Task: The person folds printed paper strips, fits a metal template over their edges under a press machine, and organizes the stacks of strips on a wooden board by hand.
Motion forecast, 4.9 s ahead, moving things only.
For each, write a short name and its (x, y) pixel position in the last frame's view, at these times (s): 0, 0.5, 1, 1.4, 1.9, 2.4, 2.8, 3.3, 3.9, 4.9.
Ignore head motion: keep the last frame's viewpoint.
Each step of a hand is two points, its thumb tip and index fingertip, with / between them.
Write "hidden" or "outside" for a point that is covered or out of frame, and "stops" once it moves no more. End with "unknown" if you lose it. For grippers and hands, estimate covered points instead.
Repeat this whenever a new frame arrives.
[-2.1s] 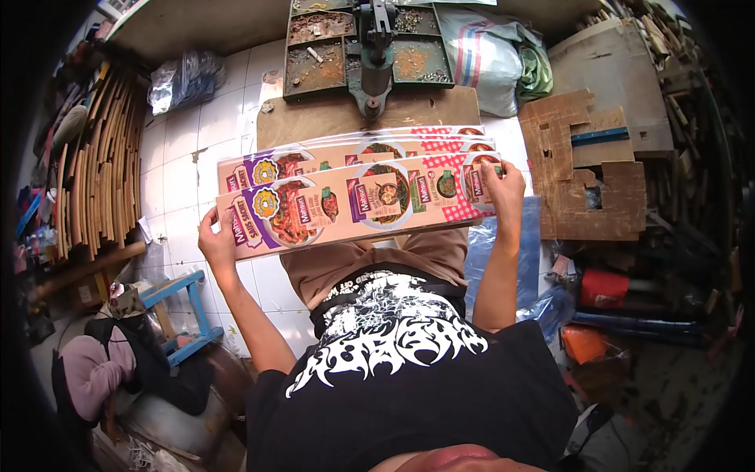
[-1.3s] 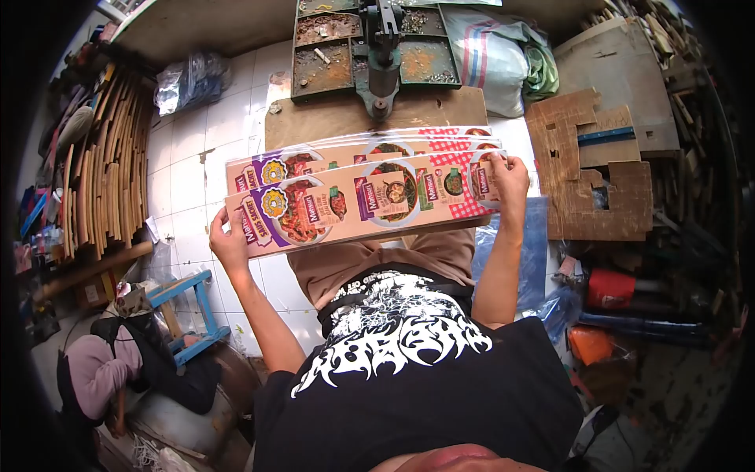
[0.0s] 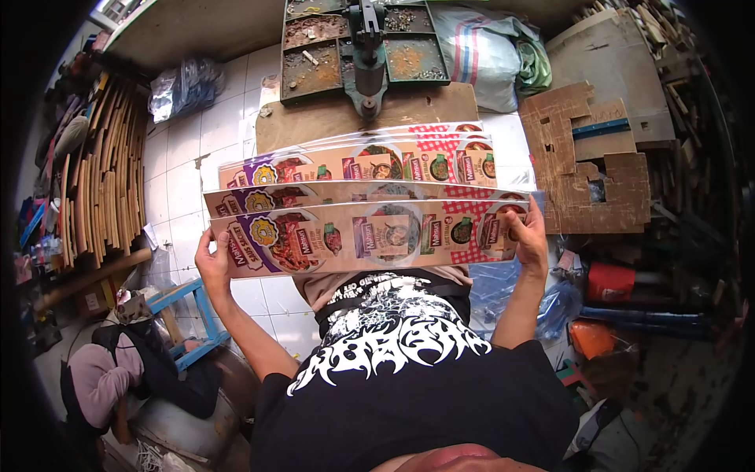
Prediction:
printed paper strip in clear sleeve: (375, 234) (379, 268) (383, 244) (338, 241) (346, 285) (349, 256) (388, 233) (387, 254) (404, 258) (384, 287)
small bunch of printed paper strips: (372, 191) (378, 235) (375, 205) (372, 182) (366, 165) stops
left hand: (224, 232)/(218, 225) (232, 207)/(231, 212) (221, 235)/(221, 236) (229, 277)/(227, 265) (218, 325)/(208, 310) (202, 266)/(196, 244) (264, 203)/(270, 172) (284, 229)/(292, 198) (316, 227)/(324, 199) (332, 245)/(325, 224)
right hand: (508, 212)/(511, 191) (559, 251)/(563, 228) (555, 243)/(562, 218) (524, 162)/(518, 150) (494, 139)/(497, 136) (525, 145)/(518, 134) (437, 215)/(425, 197) (407, 203)/(410, 216) (386, 167)/(380, 163) (372, 226)/(372, 217)

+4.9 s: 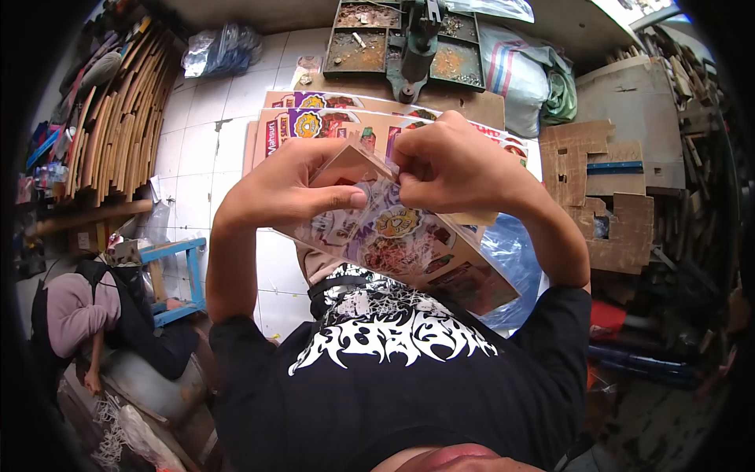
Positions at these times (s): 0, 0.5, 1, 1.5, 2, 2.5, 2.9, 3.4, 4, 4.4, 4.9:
printed paper strip in clear sleeve: (407, 242) (419, 241) (422, 242) (400, 233) (410, 224) (396, 226) (365, 244) (339, 246) (346, 262) (379, 281) (386, 308)
small metal wire tool: hidden hidden hidden hidden hidden hidden hidden (345, 57) (331, 75) (494, 245) (453, 292)
left hand: (368, 187)/(362, 171) (370, 215)/(379, 190) (369, 210)/(375, 189) (299, 209)/(310, 181) (259, 169)/(233, 149) (405, 199)/(396, 199) (372, 215)/(364, 217) (346, 217)/(339, 221) (363, 231)/(357, 231) (390, 253)/(384, 253) (391, 282)/(393, 273)
right hand: (407, 180)/(408, 173) (412, 187)/(414, 175) (404, 181)/(410, 173) (446, 223)/(443, 213) (479, 218)/(481, 210) (436, 202)/(436, 197) (339, 114)/(342, 108) (352, 46)/(354, 43) (333, 78)/(335, 69) (496, 252)/(490, 237) (454, 295)/(450, 295)

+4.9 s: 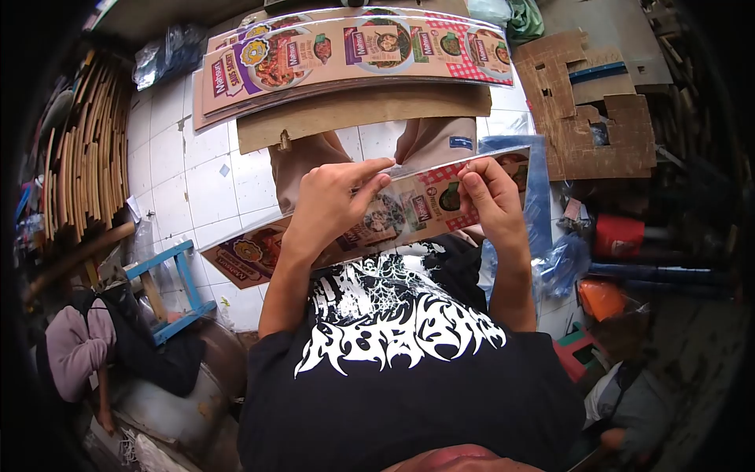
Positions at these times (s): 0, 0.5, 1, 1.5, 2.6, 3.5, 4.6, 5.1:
printed paper strip in clear sleeve: (383, 215) (395, 211) (383, 202) (361, 196) (399, 195) (403, 201) (399, 187) (413, 194)
small metal wire tool: (467, 172) (450, 183) (436, 170) (392, 160) (427, 160) (426, 163) (414, 158) hidden
left hand: (381, 176)/(382, 167) (397, 183)/(393, 178) (385, 178)/(382, 174) (373, 163)/(374, 164) (404, 164)/(404, 163) (406, 176)/(411, 168) (396, 155)/(397, 152) (389, 188)/(391, 170)
right hand: (469, 173)/(464, 178) (456, 194)/(450, 182) (441, 179)/(440, 172) (415, 171)/(407, 154) (448, 164)/(437, 157) (450, 173)/(445, 159) (446, 176)/(435, 154) (449, 186)/(447, 172)

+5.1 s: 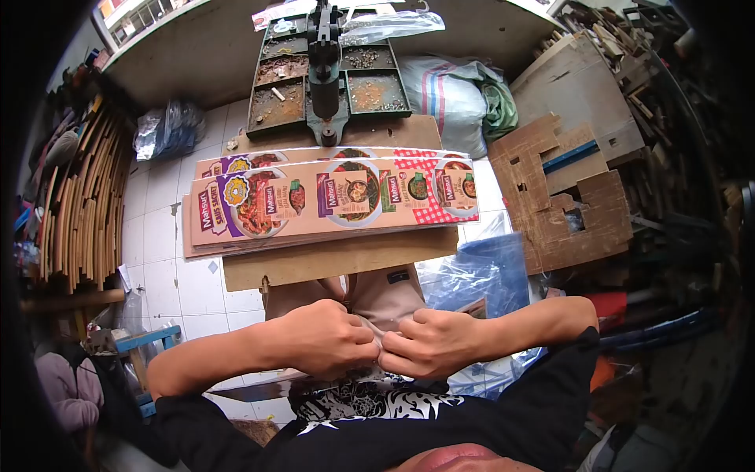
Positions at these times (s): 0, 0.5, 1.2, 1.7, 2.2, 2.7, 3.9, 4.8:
printed paper strip in clear sleeve: (372, 368) (367, 358) (364, 312) (375, 305) (404, 310) (401, 310) (452, 255) (419, 271)
left hand: (352, 361)/(354, 349) (320, 367)/(313, 361) (154, 265)/(163, 276) (161, 260)/(165, 279) (154, 252)/(160, 267) (272, 298)/(272, 267) (184, 280)/(175, 299) (243, 321)/(240, 322)
right hand: (403, 359)/(400, 350) (432, 342)/(426, 333) (490, 268)/(496, 263) (512, 263)/(517, 263) (527, 258)/(529, 260) (525, 258)/(527, 260) (574, 244)/(569, 245) (557, 245)/(553, 246)

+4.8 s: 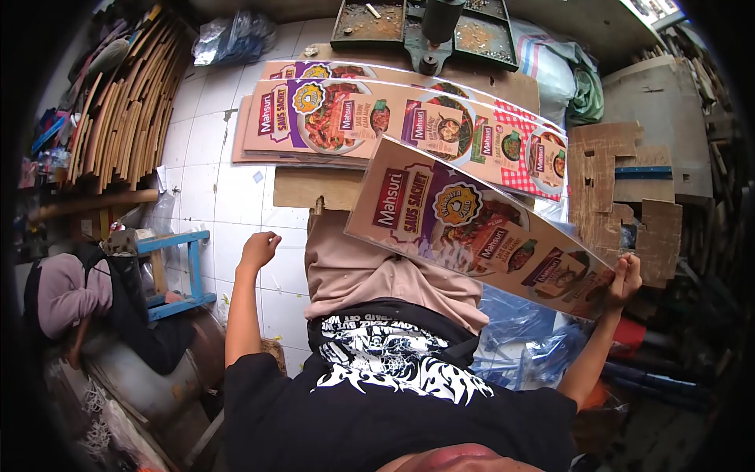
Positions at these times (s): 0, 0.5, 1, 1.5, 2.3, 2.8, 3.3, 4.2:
printed paper strip in clear sleeve: (484, 234) (420, 230) (385, 209) (374, 227) (387, 221) (423, 207) (405, 223) (409, 233)
left hand: (280, 239)/(276, 239) (351, 281)/(352, 279) (351, 252)/(371, 232) (354, 270)/(368, 251) (342, 265)/(369, 242) (168, 381)/(245, 358) (213, 439)/outside (194, 468)/outside
right hand: (624, 258)/(620, 258) (584, 228)/(578, 231) (495, 179)/(499, 172) (352, 19)/(352, 23) (415, 175)/(408, 171) (478, 208)/(472, 191) (441, 212)/(432, 192) (445, 223)/(437, 202)

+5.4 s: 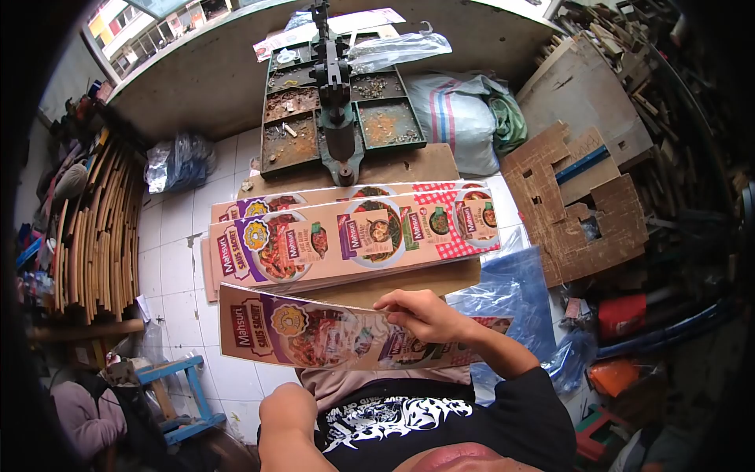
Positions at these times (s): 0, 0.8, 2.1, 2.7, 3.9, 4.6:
printed paper strip in clear sleeve: (366, 336) (364, 338) (341, 298) (296, 239) (339, 242) (327, 232)
small bunch of printed paper strips: (350, 235) (350, 235) (350, 235) (350, 235) (334, 196) (328, 204)
stack of printed paper strips: (350, 276) (350, 276) (350, 276) (350, 276) (341, 283) (313, 210)
left hand: outside outside (249, 312)/(218, 292) (211, 243)/(196, 224) (215, 245)/(215, 238) (195, 251)/(186, 235)
right hand: (392, 317)/(379, 305) (389, 319)/(376, 308) (389, 284)/(370, 271) (417, 200)/(420, 175) (474, 203)/(477, 185) (496, 199)/(513, 172)

